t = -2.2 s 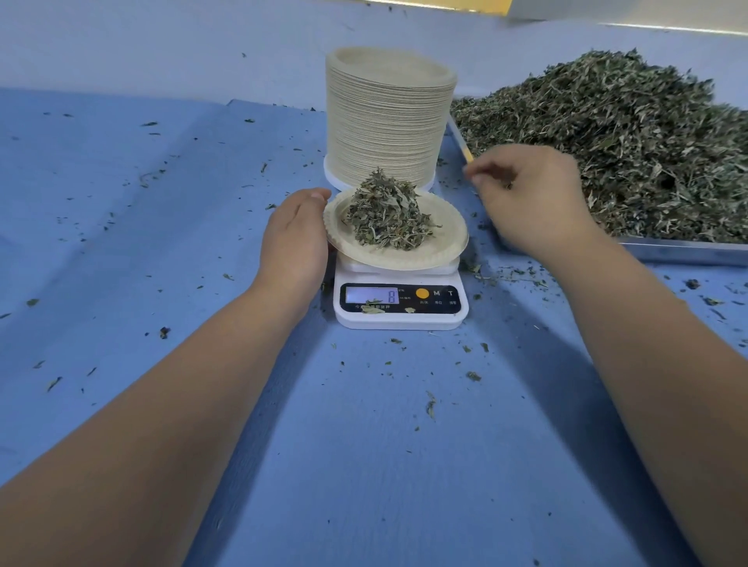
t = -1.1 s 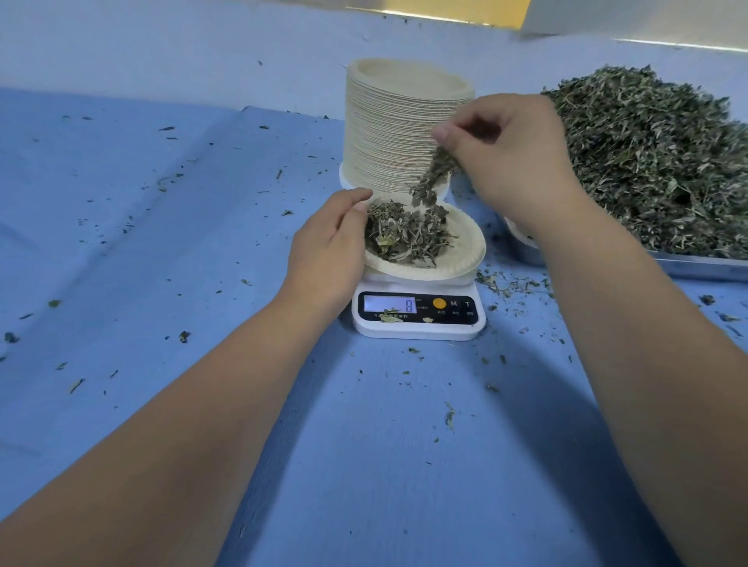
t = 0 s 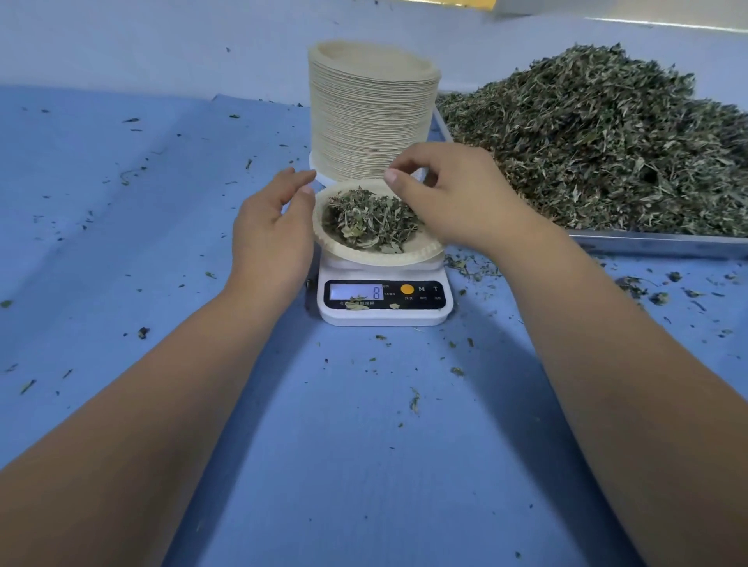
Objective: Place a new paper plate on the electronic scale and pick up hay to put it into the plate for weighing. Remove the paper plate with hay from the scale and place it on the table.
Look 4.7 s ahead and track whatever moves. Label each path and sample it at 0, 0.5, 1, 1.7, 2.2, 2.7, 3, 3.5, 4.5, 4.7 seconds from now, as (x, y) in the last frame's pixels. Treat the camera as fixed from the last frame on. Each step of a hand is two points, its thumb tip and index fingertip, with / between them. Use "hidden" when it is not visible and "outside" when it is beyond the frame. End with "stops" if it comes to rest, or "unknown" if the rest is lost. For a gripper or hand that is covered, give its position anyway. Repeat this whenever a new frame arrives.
paper plate with hay: (379, 224) (379, 224) (379, 224) (379, 224) (379, 224) (379, 224) (379, 224) (356, 216) outside outside
small clump of hay: hidden hidden (400, 216) (413, 185) (431, 173) hidden hidden hidden hidden hidden
left hand: (305, 188)/(321, 169) (323, 191)/(341, 168) (317, 188)/(338, 170) (314, 193)/(339, 177) (317, 195)/(342, 179) (313, 194)/(331, 172) (311, 189)/(315, 166) (295, 187)/(315, 200) unknown
right hand: (389, 165)/(390, 171) (408, 189)/(413, 176) (378, 222)/(359, 196) (420, 184)/(410, 170) (437, 173)/(428, 156) (526, 189)/(518, 175) (472, 191)/(466, 199) (427, 182)/(451, 226) outside outside

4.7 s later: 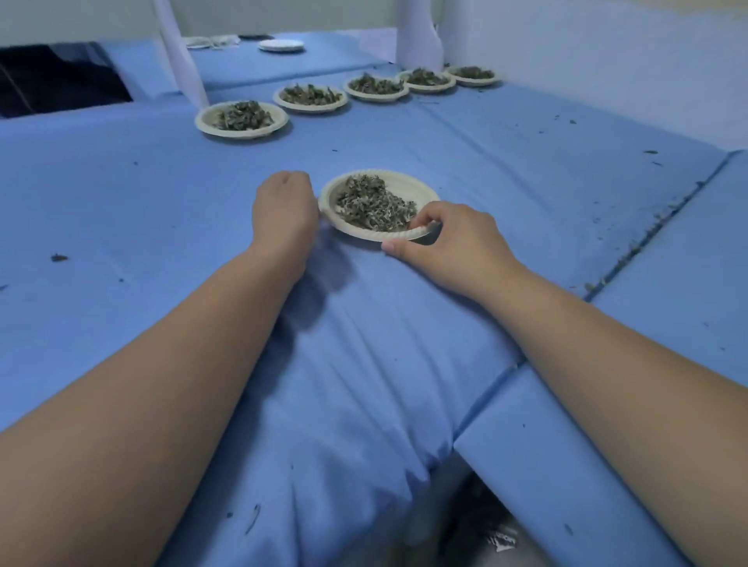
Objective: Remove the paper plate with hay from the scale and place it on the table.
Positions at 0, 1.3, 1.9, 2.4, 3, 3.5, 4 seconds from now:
paper plate with hay: (379, 206) (487, 141) (530, 119) (529, 94) (526, 85) (530, 89) (530, 89)
left hand: (302, 189)/(312, 189) (459, 170)/(455, 157) (497, 134)/(499, 134) (499, 115)/(492, 102) (503, 122)/(503, 107) (513, 128)/(512, 126) (567, 177)/(558, 182)
right hand: (384, 244)/(415, 236) (480, 165)/(501, 163) (521, 143)/(537, 138) (524, 111)/(542, 111) (520, 97)/(538, 99) (524, 125)/(535, 123) (577, 182)/(572, 193)

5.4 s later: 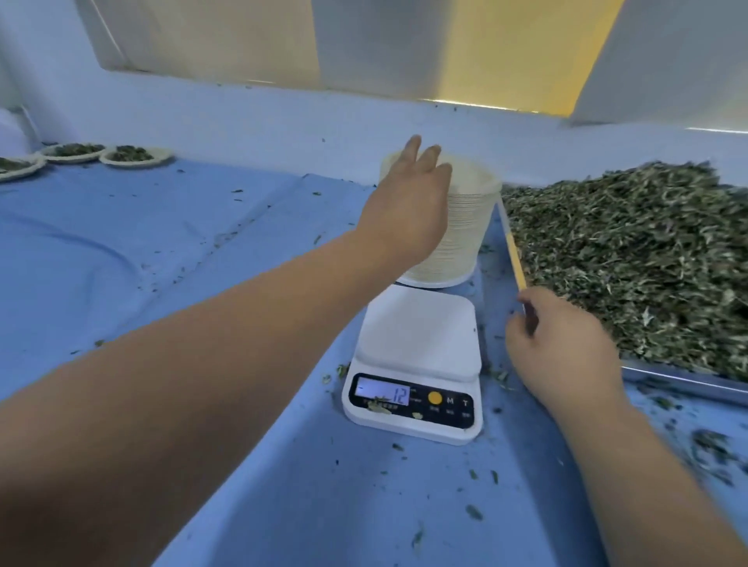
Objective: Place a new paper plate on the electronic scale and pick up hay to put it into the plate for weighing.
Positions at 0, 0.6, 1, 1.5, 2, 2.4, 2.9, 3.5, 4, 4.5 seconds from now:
paper plate: hidden hidden hidden hidden (465, 157) (446, 179) (408, 293) (416, 321) stops
left hand: (419, 188)/(437, 167) (415, 187)/(429, 182) (412, 184)/(423, 197) (422, 196)/(481, 162) (419, 163)/(436, 127) (370, 188)/(399, 178) (337, 288)/(356, 274) (331, 332)/(360, 278) (332, 306)/(349, 281) (326, 314)/(350, 284)
right hand: (521, 313)/(519, 292) (512, 317)/(511, 288) (510, 322)/(511, 293) (507, 325)/(508, 304) (504, 321)/(507, 300) (503, 320)/(517, 289) (456, 314)/(463, 265) (519, 334)/(492, 267) (521, 304)/(547, 328) (518, 301)/(548, 340)

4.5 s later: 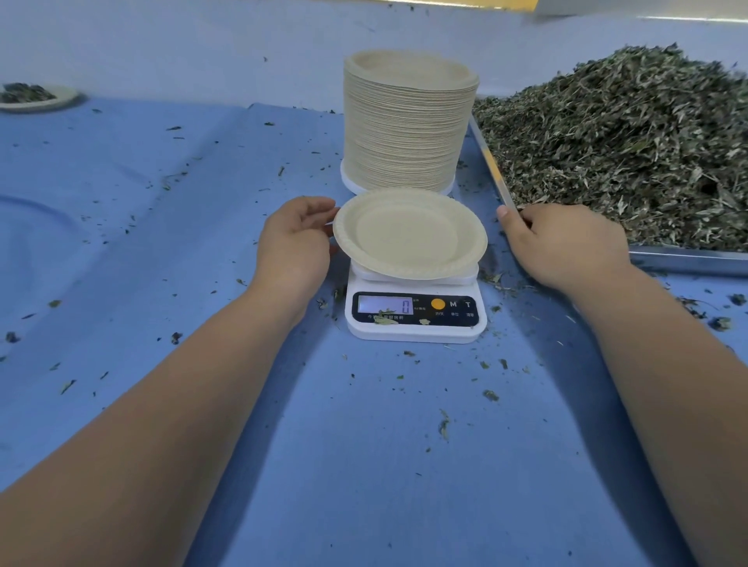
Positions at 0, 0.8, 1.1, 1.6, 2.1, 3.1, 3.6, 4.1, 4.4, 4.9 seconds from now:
handful of hay: hidden hidden hidden (381, 216) (405, 239) stops
left hand: (311, 242)/(332, 205) (308, 241)/(328, 203) (308, 215)/(322, 195) (317, 208)/(334, 198) (327, 212)/(347, 204) (321, 215)/(345, 204) (322, 217)/(345, 206) stops
right hand: (506, 203)/(534, 240) (526, 193)/(552, 224) (526, 167)/(553, 201) (359, 185)/(375, 200) (491, 175)/(508, 186) (513, 182)/(526, 210) (492, 217)/(525, 237) (501, 196)/(532, 229) (530, 168)/(547, 203) (443, 149)/(434, 172)

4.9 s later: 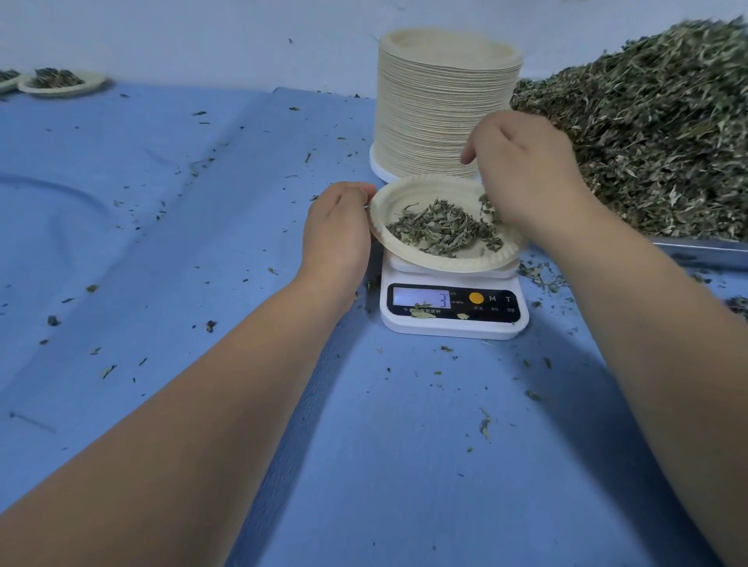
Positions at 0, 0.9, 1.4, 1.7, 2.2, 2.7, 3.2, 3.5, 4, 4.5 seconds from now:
right hand: (487, 134)/(473, 159) (516, 130)/(489, 152) (500, 144)/(467, 158) (524, 146)/(505, 157) (549, 177)/(589, 201) (542, 179)/(580, 205) (543, 176)/(591, 203) (560, 181)/(589, 227) (547, 178)/(578, 199) (541, 178)/(577, 218)

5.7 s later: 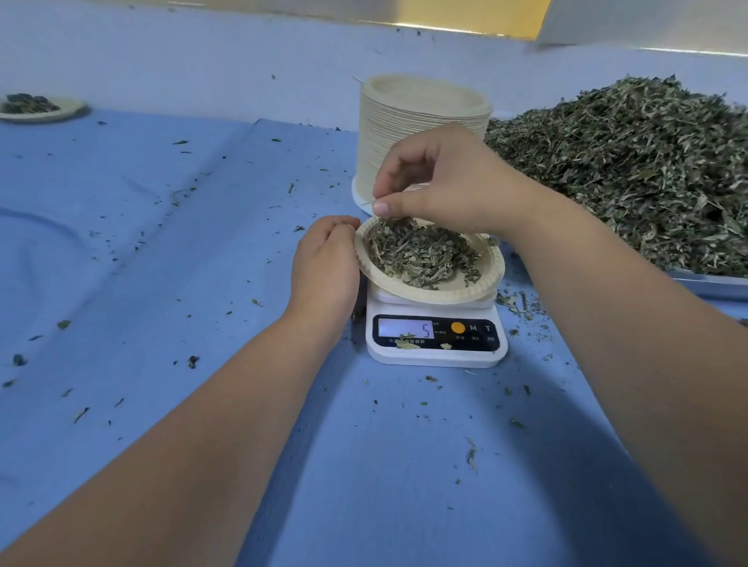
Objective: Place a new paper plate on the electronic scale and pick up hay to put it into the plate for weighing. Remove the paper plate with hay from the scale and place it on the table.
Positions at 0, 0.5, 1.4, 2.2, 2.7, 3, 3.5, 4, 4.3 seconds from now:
paper plate: (429, 256) (429, 256) (427, 256) (176, 272) outside outside hidden hidden hidden
left hand: (347, 232)/(368, 225) (348, 237)/(370, 228) (364, 228)/(353, 208) (100, 253)/(129, 244) outside unknown
right hand: (381, 214)/(385, 201) (541, 191)/(538, 178) (484, 219)/(481, 245) (195, 339)/(229, 301) outside outside unknown

